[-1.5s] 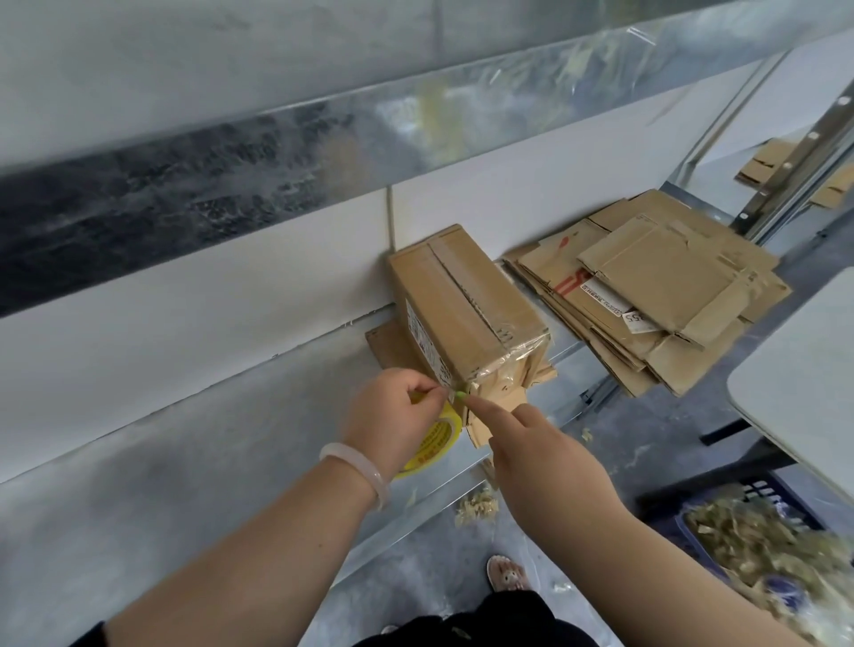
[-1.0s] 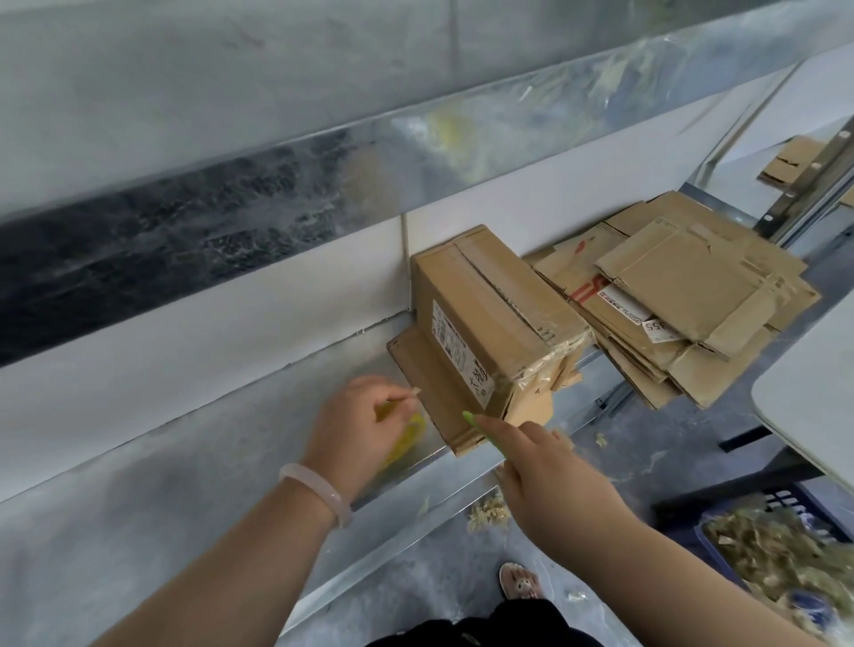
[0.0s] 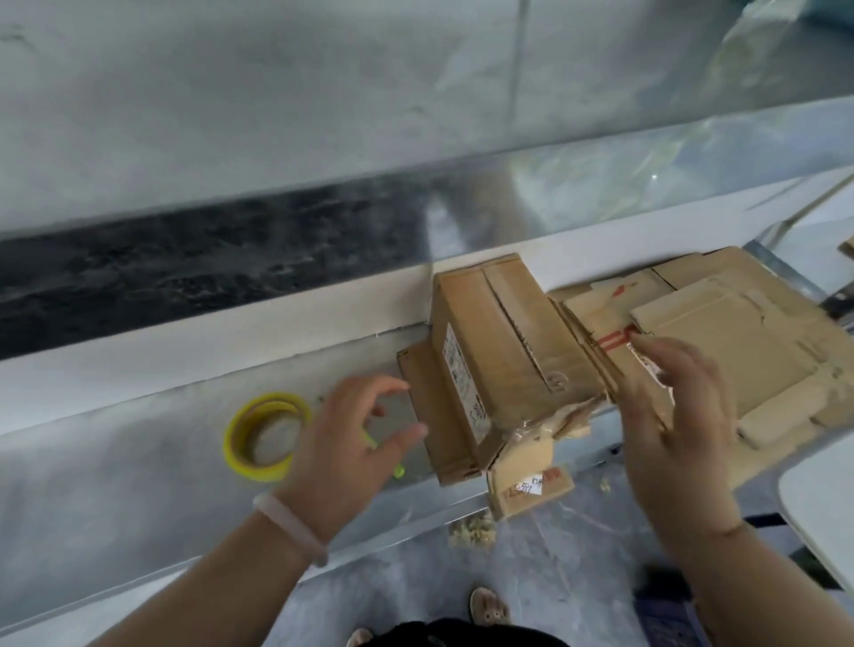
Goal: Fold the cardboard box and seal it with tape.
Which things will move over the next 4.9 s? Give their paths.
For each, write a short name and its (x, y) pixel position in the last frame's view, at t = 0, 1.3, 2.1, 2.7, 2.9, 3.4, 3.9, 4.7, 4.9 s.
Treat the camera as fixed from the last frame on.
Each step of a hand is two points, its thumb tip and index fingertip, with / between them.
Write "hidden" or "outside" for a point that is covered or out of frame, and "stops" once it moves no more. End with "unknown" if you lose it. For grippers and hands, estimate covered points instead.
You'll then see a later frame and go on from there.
brown cardboard box: (507, 367) (520, 371) (517, 365) (518, 363) (522, 365) (524, 365) (520, 367) (522, 367) (527, 366)
left hand: (423, 434)/(409, 395) (542, 408)/(508, 387) (541, 405)/(506, 389) (511, 415)/(503, 375) (513, 415)/(500, 369) (541, 403)/(504, 381) (527, 404)/(502, 380) (496, 420)/(481, 361) (516, 408)/(489, 367)
right hand: (625, 374)/(624, 339) (557, 400)/(541, 370) (556, 400)/(543, 364) (562, 404)/(564, 357) (586, 407)/(550, 361) (572, 390)/(550, 344) (574, 389)/(552, 346) (582, 394)/(572, 347) (593, 393)/(571, 341)

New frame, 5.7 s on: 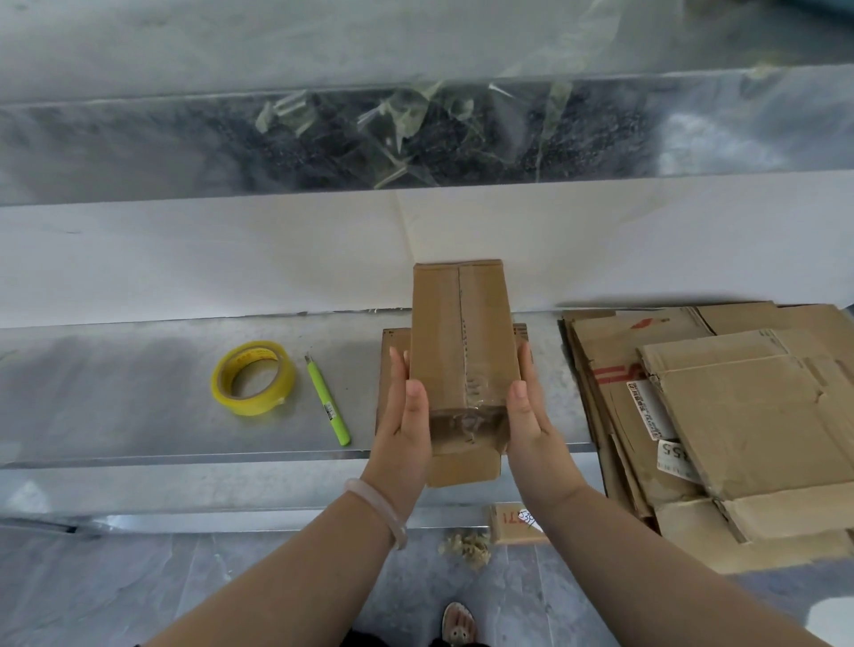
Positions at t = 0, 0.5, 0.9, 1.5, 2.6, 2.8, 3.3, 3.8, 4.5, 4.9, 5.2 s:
brown cardboard box: (462, 367) (463, 363) (461, 367) (475, 420) (462, 394) (457, 383) (440, 372) (438, 358) stops
yellow tape roll: (254, 378) (254, 378) (254, 378) (254, 378) (254, 378) (254, 378) (254, 378) (254, 378) (257, 364) (277, 367) (301, 385)
left hand: (419, 373)/(399, 343) (468, 380)/(443, 349) (414, 366)/(428, 357) (371, 363)/(400, 366) (378, 319)/(345, 291) (455, 417)/(404, 340) (416, 433)/(401, 370) (344, 412)/(334, 368) (244, 391)/(256, 376) (274, 400)/(292, 375) (288, 392)/(324, 364)
right hand: (512, 378)/(516, 340) (471, 382)/(481, 359) (507, 363)/(495, 368) (546, 333)/(561, 307) (558, 387)/(566, 385) (540, 402)/(553, 392) (468, 432)/(474, 380) (449, 421)/(440, 365) (291, 380)/(297, 338) (309, 379)/(300, 375) (350, 369)/(345, 376)

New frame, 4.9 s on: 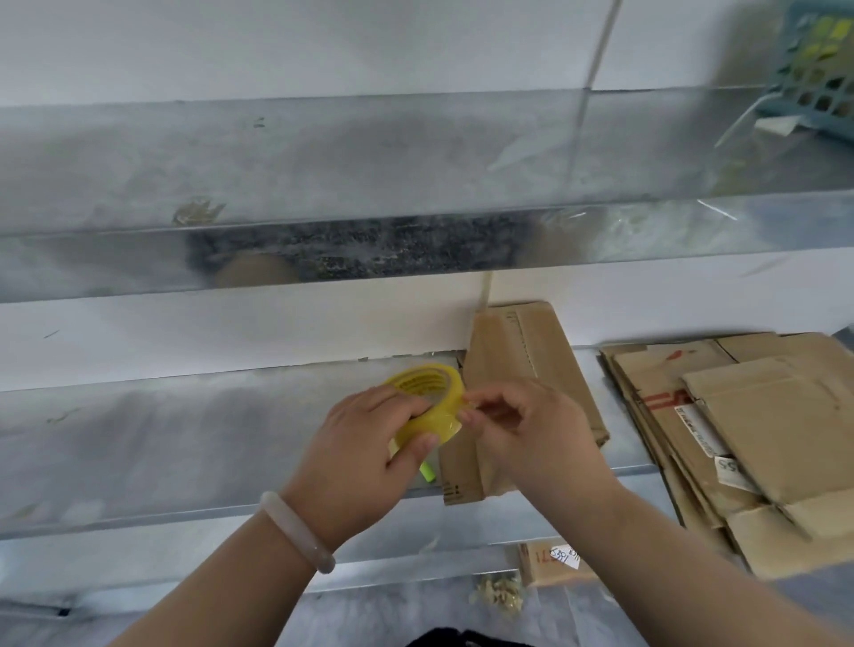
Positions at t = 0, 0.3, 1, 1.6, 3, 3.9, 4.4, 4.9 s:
brown cardboard box: (523, 380) (523, 380) (523, 380) (523, 380) (523, 380) (523, 380) (523, 380) (526, 398)
yellow tape roll: (424, 404) (453, 418) (479, 455) (468, 433) (431, 436) (446, 449) (446, 453) (462, 450)
left hand: (439, 431)/(437, 411) (468, 422)/(463, 400) (479, 436)/(488, 419) (492, 434)/(481, 418) (466, 439)/(450, 421) (484, 438)/(465, 425) (483, 453)/(470, 436) (498, 452)/(479, 434)
right hand: (456, 413)/(461, 408) (496, 401)/(499, 407) (566, 379)/(564, 389) (639, 380)/(633, 393) (703, 401)/(680, 410) (625, 437)/(624, 442) (579, 449)/(579, 456) (581, 456)/(573, 433)

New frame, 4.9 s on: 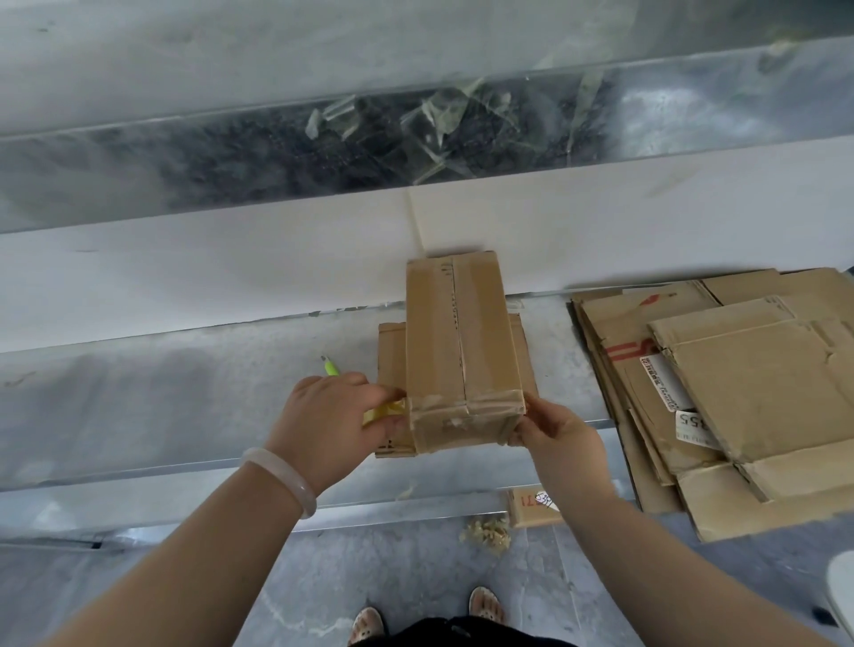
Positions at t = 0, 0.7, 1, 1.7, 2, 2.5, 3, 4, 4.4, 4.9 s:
yellow tape roll: (380, 411) (362, 425) (340, 441) (333, 440) (359, 432) (362, 434) (359, 436) (353, 438) (364, 438) (363, 433)
green pen-style cutter: (332, 370) (332, 370) (332, 370) (332, 370) (332, 370) (332, 370) (322, 355) (390, 446) (399, 449) (401, 445)
left hand: (406, 414)/(407, 393) (380, 421)/(391, 390) (368, 429)/(375, 399) (364, 436)/(370, 409) (391, 422)/(390, 425) (388, 430)/(395, 430) (384, 426)/(400, 425) (374, 417)/(368, 421) (383, 421)/(379, 425) (382, 408)/(380, 413)
right hand: (522, 414)/(519, 389) (459, 403)/(444, 379) (460, 405)/(445, 380) (460, 409)/(446, 383) (447, 406)/(444, 392) (347, 382)/(353, 378) (311, 355)/(331, 361) (384, 471)/(382, 422) (392, 471)/(399, 423) (401, 476)/(404, 420)

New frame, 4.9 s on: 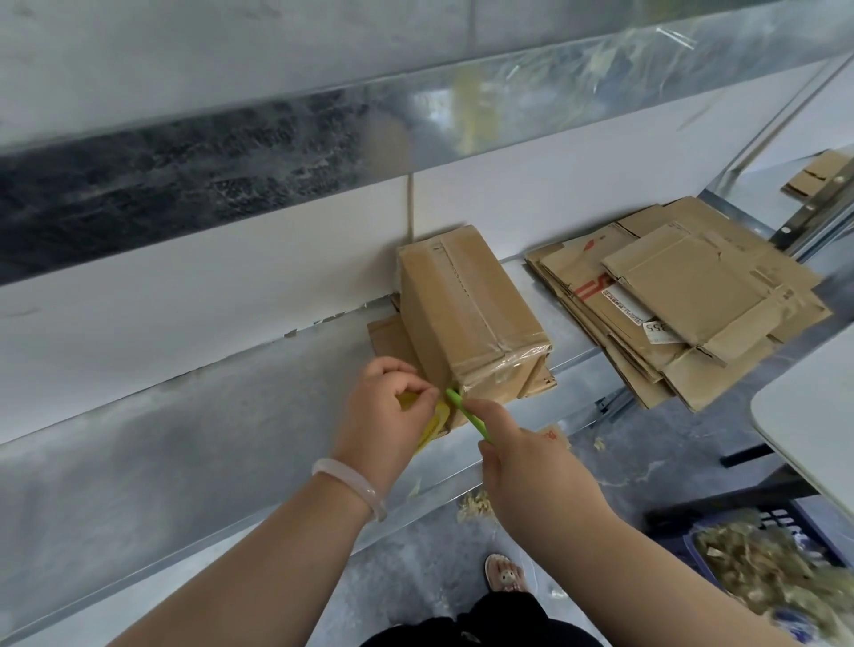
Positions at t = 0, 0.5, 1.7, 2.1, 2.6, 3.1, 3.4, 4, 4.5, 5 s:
brown cardboard box: (468, 323) (468, 323) (468, 323) (487, 314) (470, 321) (469, 324) (467, 319) (469, 319) (464, 319) (457, 318)
yellow tape roll: (427, 418) (399, 405) (277, 430) stops
green pen-style cutter: (468, 415) (497, 430) (552, 326) (575, 322) stops
left hand: (433, 390)/(433, 394) (403, 373)/(405, 377) (320, 452)/(320, 450) (537, 355)/(487, 325) (514, 353)/(480, 335) (489, 367)/(454, 332) (526, 337)/(464, 327) (524, 342)/(439, 319) (484, 360)/(445, 338) (467, 324)/(425, 315)
right hand: (485, 439)/(467, 389) (505, 444)/(489, 405) (560, 341)/(547, 313) (594, 297)/(561, 273) (545, 344)/(530, 302) (551, 330)/(538, 296) (516, 336)/(511, 305) (534, 327)/(510, 310) (548, 329)/(519, 308) (504, 320)/(495, 300)

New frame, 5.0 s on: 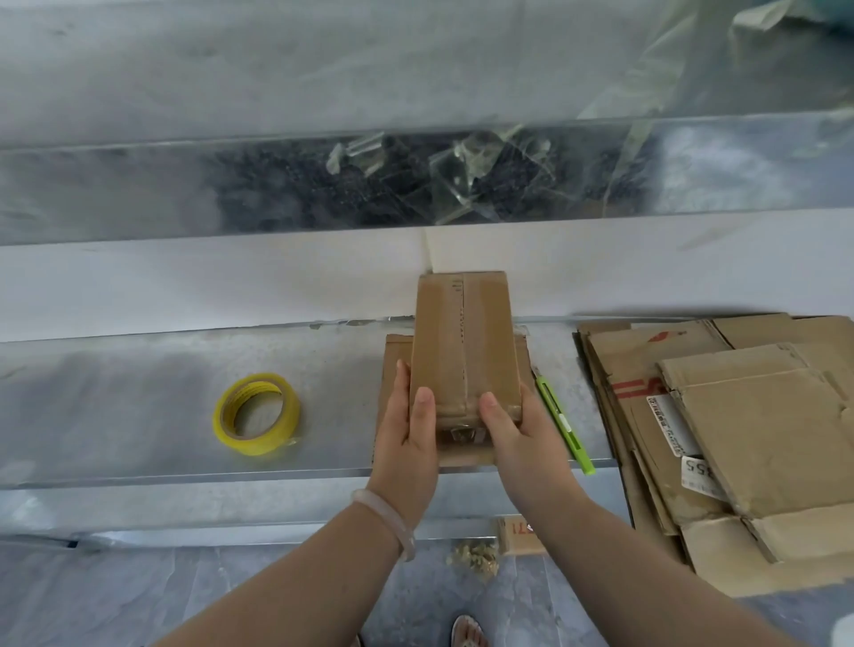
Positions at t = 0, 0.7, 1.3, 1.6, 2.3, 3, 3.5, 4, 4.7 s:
brown cardboard box: (464, 367) (463, 386) (459, 391) (455, 394) (422, 430) (437, 384) (424, 362) (421, 369) (408, 393)
left hand: (431, 382)/(410, 356) (402, 415)/(386, 370) (455, 360)/(465, 321) (462, 344)/(459, 293) (401, 371)/(344, 316) (352, 399)/(322, 362) (321, 395)/(324, 362) (344, 447)/(332, 378) (306, 446)/(315, 411)
right hand: (480, 392)/(487, 366) (501, 415)/(496, 379) (466, 411)/(462, 353) (472, 415)/(466, 350) (484, 404)/(536, 377) (496, 362)/(537, 310) (501, 425)/(511, 360) (484, 407)/(484, 360) (527, 400)/(496, 399)

